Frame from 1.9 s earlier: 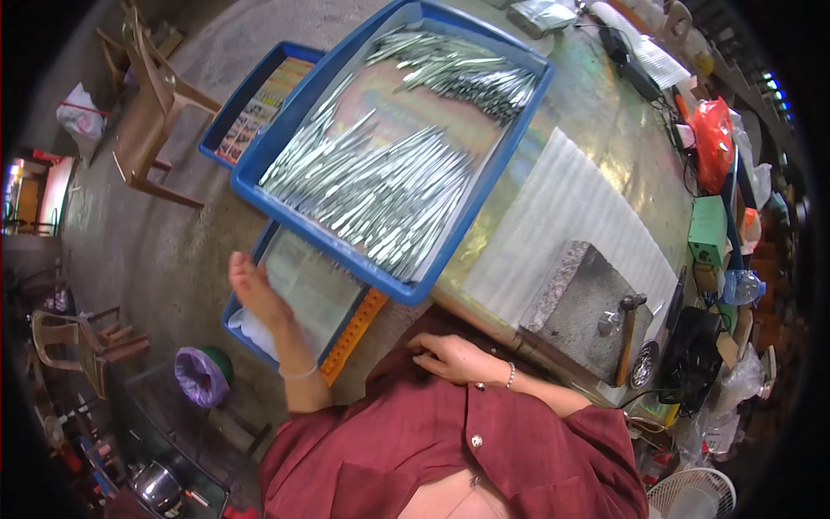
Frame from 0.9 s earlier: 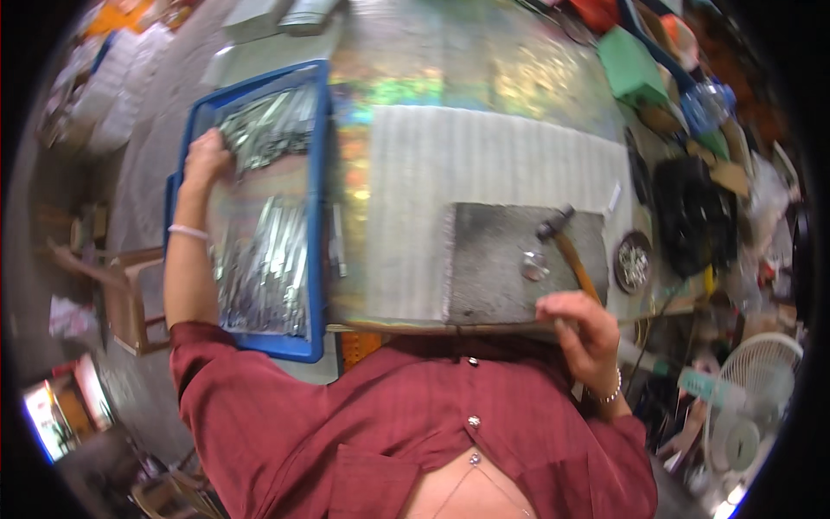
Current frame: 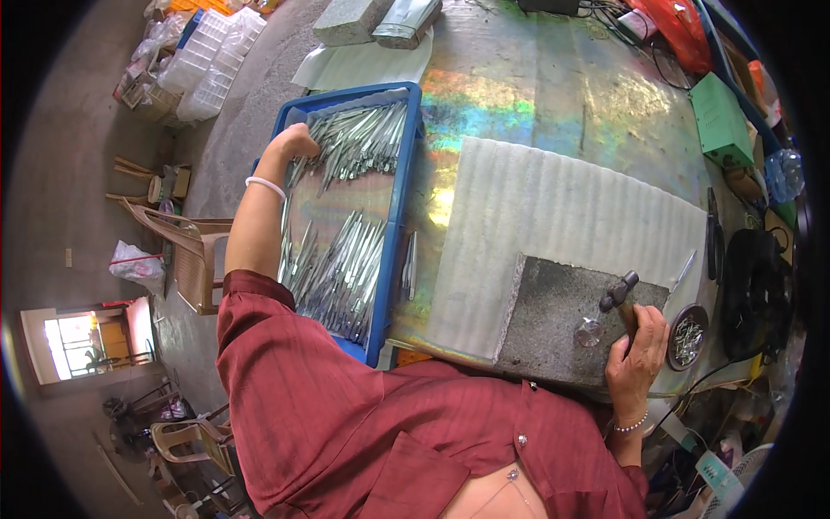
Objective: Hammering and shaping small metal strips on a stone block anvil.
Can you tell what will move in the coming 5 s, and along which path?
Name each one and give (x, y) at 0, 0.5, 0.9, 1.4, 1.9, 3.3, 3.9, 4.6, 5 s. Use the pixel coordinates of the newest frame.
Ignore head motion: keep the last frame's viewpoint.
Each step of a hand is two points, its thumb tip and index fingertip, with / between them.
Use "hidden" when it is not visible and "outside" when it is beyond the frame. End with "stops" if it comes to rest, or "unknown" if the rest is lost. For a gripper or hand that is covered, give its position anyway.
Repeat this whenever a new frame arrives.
ball-peen hammer with wooden handle: (628, 314) (628, 315) (628, 315) (628, 315) (628, 315) (624, 308) (625, 312) (664, 342) (660, 338)
bunch of thin metal strips: hidden (309, 147) (307, 150) (307, 150) (304, 148) (597, 170) (621, 198) (609, 203) (609, 203)
left hand: (309, 151)/(303, 145) (306, 153)/(306, 148) (301, 152)/(303, 141) (302, 150)/(304, 137) (302, 138)/(301, 131) (572, 169)/(571, 156) (614, 196)/(612, 180) (590, 187)/(586, 164) (604, 223)/(607, 223)

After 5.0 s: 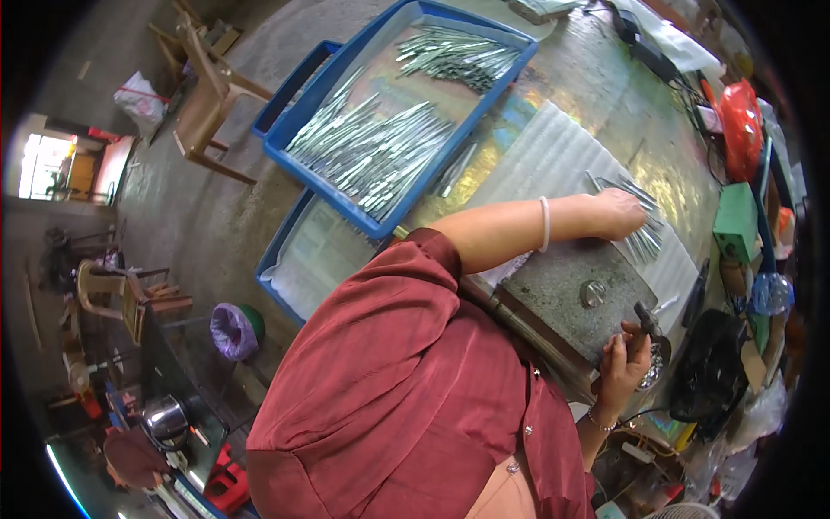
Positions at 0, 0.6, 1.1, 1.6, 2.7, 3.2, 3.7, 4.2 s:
ball-peen hammer with wooden handle: (638, 340) (613, 343) (613, 344) (623, 349) (622, 353) (622, 348) (613, 346) (662, 379)
left hand: (622, 228)/(623, 231) (602, 219)/(601, 213) (621, 238)/(621, 234) (735, 401)/(739, 410) (714, 417)/(710, 444) (714, 412)/(707, 446) (625, 225)/(630, 221) (607, 215)/(610, 208)
right hand: (619, 338)/(627, 325) (601, 339)/(610, 331) (598, 344)/(607, 334) (599, 349)/(608, 338) (603, 351)/(614, 337) (607, 347)/(616, 333) (602, 344)/(610, 335) (654, 377)/(660, 373)

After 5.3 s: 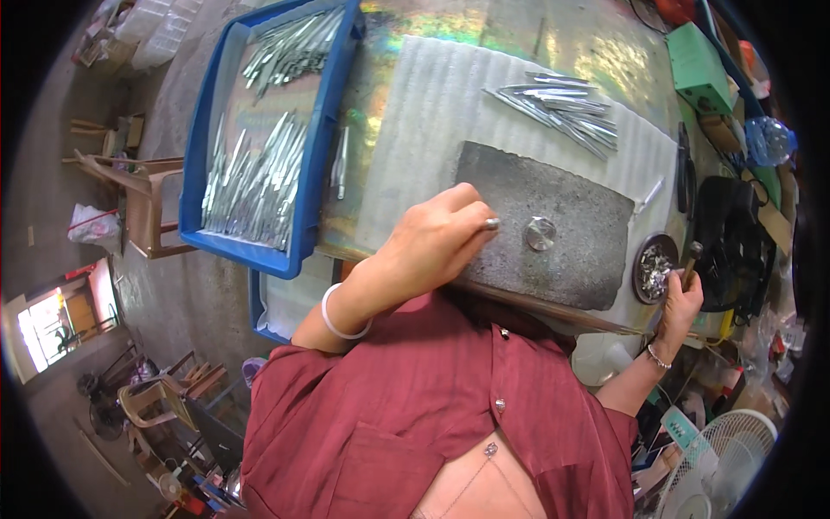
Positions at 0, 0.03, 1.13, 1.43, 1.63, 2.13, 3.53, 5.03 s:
ball-peen hammer with wooden handle: (689, 272) (689, 273) (592, 269) (587, 266) (584, 269) (585, 255) (605, 261) (640, 315)
slim tapered metal strip: (490, 223) (488, 223) (495, 231) (495, 232) (491, 232) (462, 223) (481, 212) (540, 254)
tiny metal pin: hidden hidden (533, 275) (529, 267) (527, 264) (515, 252) (530, 240) hidden
left hand: (482, 235)/(488, 228) (485, 233)/(489, 227) (503, 244)/(520, 245) (500, 242)/(520, 244) (498, 240)/(518, 242) (481, 231)/(493, 232) (515, 233)/(523, 230) (532, 252)/(537, 244)
right hand: (671, 271)/(674, 270) (674, 272)/(677, 272) (539, 284)/(547, 279) (530, 276)/(539, 270) (529, 270)/(541, 261) (536, 264)/(555, 239) (566, 265)/(574, 246) (613, 337)/(632, 292)

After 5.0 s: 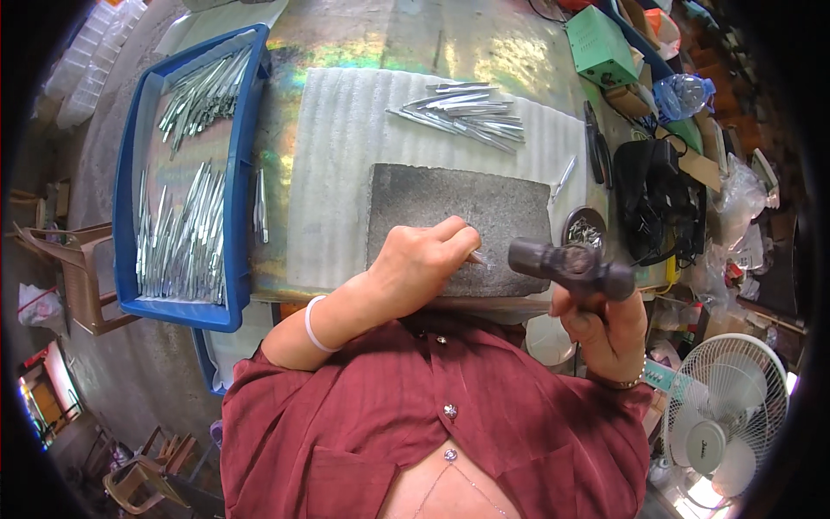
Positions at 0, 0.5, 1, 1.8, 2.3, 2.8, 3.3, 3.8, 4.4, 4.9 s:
ball-peen hammer with wooden handle: (580, 285) (554, 293) (591, 308) (529, 227) (520, 217) stops
slim tapered metal strip: (472, 256) (473, 254) (474, 248) (395, 184) (405, 193) (412, 221) (442, 246) (457, 272) (452, 298) (460, 296)
slim metal strip with pointed tip: (563, 179) (563, 179) (563, 179) (563, 179) (563, 167) (594, 200) (465, 262) (474, 260) (461, 296) (467, 293)
left hand: (464, 256)/(467, 247) (460, 253)/(466, 247) (461, 249)/(467, 243) (415, 198)/(434, 196) (420, 195)/(435, 180) (428, 240)/(438, 229) (440, 268)/(452, 240) (455, 283)/(452, 269) (465, 275)/(459, 277) (486, 259)/(469, 272)
right hand: (561, 314)/(569, 268) (553, 319)/(556, 272) (571, 329)/(589, 276) (536, 247)/(541, 213) (566, 156)/(577, 137) (607, 167)/(592, 170) (475, 248)/(467, 243) (465, 268)/(469, 252) (473, 238)/(480, 256) (479, 224)/(484, 242)

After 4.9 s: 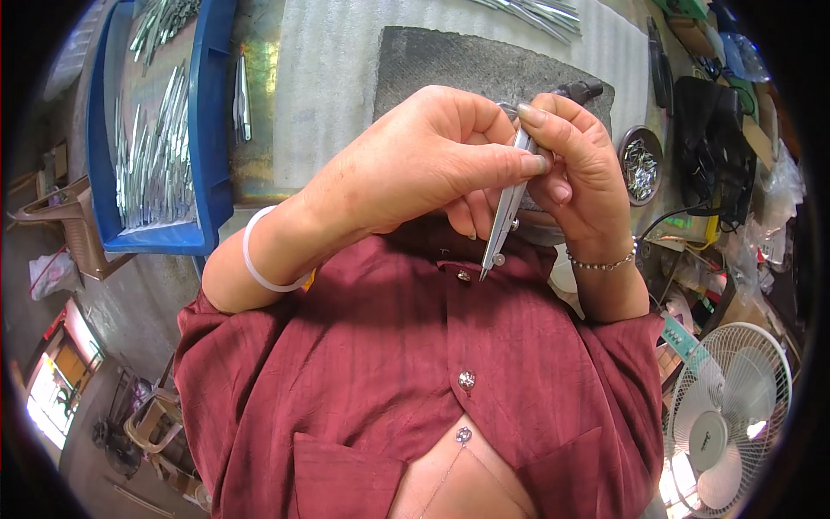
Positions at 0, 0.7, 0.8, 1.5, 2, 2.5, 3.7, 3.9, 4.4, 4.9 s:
slim tapered metal strip: (501, 208) (535, 219) (540, 218) (555, 220) (550, 219) (519, 196) (463, 189) (420, 195) (383, 188) (383, 160)
slim metal strip with pointed tip: (511, 205) (538, 224) (541, 224) (548, 227) (539, 224) (516, 204) (619, 65) stops
left hand: (546, 159)/(517, 175) (579, 199)/(545, 201) (582, 197)/(548, 199) (604, 195)/(567, 194) (597, 193)/(559, 192) (559, 170)/(524, 175) (430, 228)/(421, 216) (418, 236)/(412, 217) (397, 214)/(402, 198) (399, 187)/(402, 175)
right hand: (535, 109)/(539, 136) (591, 141)/(587, 166) (593, 143)/(589, 167) (607, 146)/(598, 170) (602, 146)/(595, 167) (570, 119)/(563, 145) (472, 186)/(459, 177) (425, 186)/(414, 178) (399, 148)/(401, 159) (395, 122)/(397, 138)

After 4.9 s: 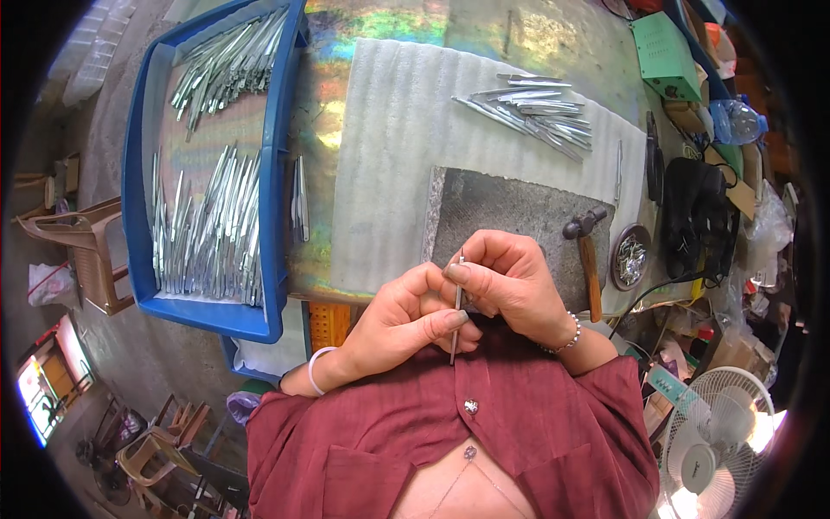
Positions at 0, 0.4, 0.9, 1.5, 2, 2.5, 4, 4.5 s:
ball-peen hammer with wooden handle: (589, 257) (589, 257) (589, 257) (589, 257) (588, 255) (585, 250) (656, 258) (612, 284)
slim tapered metal strip: (458, 308) (456, 307) (339, 256) (382, 186) stops
slim tapered metal strip: hidden hidden hidden hidden hidden (511, 64) (454, 241) (514, 246)
left hand: (456, 313)/(455, 301) (454, 310)/(456, 297) (314, 244)/(328, 231) (460, 387)/(501, 363) (563, 206)/(575, 203) (488, 72)/(477, 64) (475, 254)/(485, 245) (530, 267)/(533, 259)
right hand: (460, 268)/(457, 276) (459, 261)/(458, 272) (504, 293)/(504, 259) (607, 260)/(624, 228) (585, 276)/(598, 243) (583, 268)/(598, 240) (639, 252)/(641, 253) (585, 297)/(585, 283)

